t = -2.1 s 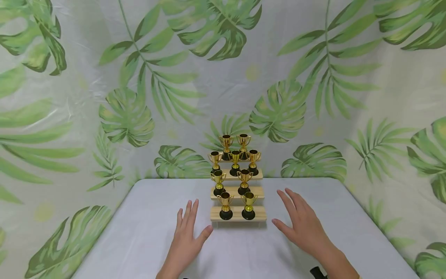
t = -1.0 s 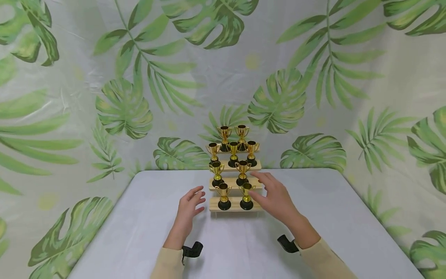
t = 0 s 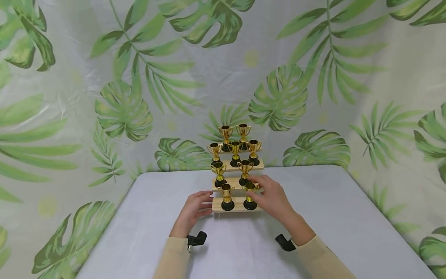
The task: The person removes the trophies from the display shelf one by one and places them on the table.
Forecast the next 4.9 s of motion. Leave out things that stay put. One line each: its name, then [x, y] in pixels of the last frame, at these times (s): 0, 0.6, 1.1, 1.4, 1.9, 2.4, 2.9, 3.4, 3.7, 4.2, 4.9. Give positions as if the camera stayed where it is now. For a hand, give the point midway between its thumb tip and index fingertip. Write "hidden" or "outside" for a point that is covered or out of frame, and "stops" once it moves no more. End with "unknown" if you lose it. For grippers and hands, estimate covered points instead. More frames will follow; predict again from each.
small gold trophy with black base: [250, 197] [250, 196] [250, 196] [251, 195] [256, 191] [261, 186] [269, 181] [275, 179] [275, 179] [275, 182] [273, 186]
left hand: [214, 192] [218, 199] stops
right hand: [249, 185] [249, 187] [250, 186] [251, 185] [256, 181] [262, 176] [270, 172] [277, 169] [277, 170] [276, 173] [276, 178]

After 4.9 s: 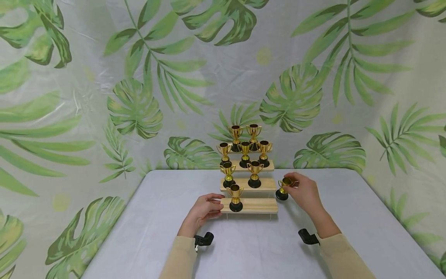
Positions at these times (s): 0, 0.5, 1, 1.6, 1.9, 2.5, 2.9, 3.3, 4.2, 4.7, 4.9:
right hand: [286, 181] [284, 183] [284, 183] [284, 183] [284, 182] [286, 179] [288, 177] [287, 175] [280, 176] [273, 179] [272, 180]

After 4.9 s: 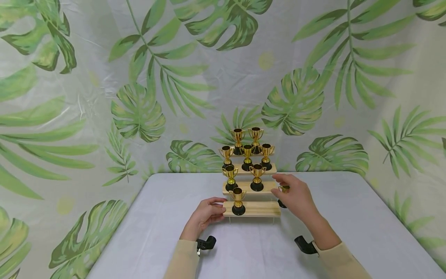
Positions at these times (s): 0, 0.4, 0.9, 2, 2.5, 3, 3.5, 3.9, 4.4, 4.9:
right hand: [274, 183] [269, 185] [260, 185] [240, 190] [238, 189] [237, 191] [237, 191] [237, 190] [241, 189] [244, 190]

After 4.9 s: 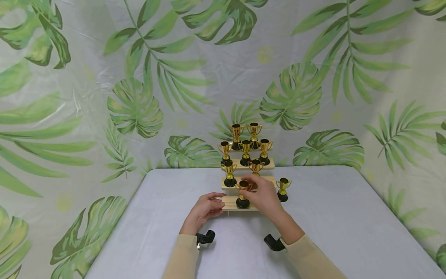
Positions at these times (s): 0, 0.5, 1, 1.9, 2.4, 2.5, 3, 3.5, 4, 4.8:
small gold trophy with black base: [243, 195] [251, 195] [256, 195] [271, 193] [280, 192] [281, 192] [287, 192] [288, 195] [287, 198] [286, 200]
right hand: [242, 185] [249, 185] [256, 184] [271, 181] [280, 182] [281, 182] [288, 182] [289, 185] [288, 188] [287, 191]

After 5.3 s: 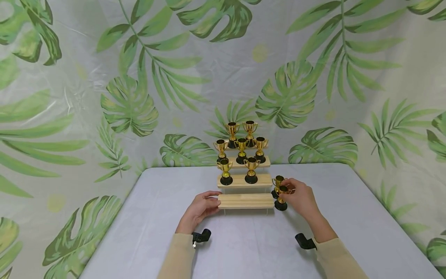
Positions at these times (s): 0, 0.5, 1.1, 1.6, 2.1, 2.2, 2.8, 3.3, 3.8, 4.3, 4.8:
right hand: [282, 189] [282, 189] [283, 187] [283, 186] [285, 179] [284, 178] [279, 171] [274, 168] [267, 163] [260, 162] [255, 162]

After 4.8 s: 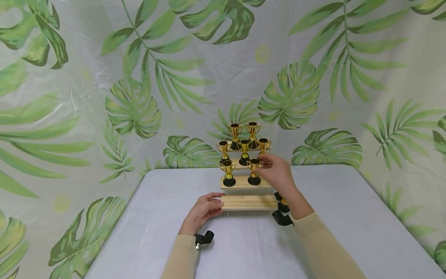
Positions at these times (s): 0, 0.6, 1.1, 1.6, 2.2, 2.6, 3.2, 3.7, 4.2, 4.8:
small gold trophy with black base: [254, 172] [254, 172] [254, 172] [253, 173] [254, 173] [256, 173] [261, 170] [267, 167] [278, 165] [290, 167]
right hand: [258, 163] [254, 163] [253, 163] [253, 163] [253, 164] [256, 163] [261, 161] [268, 158] [278, 157] [292, 158]

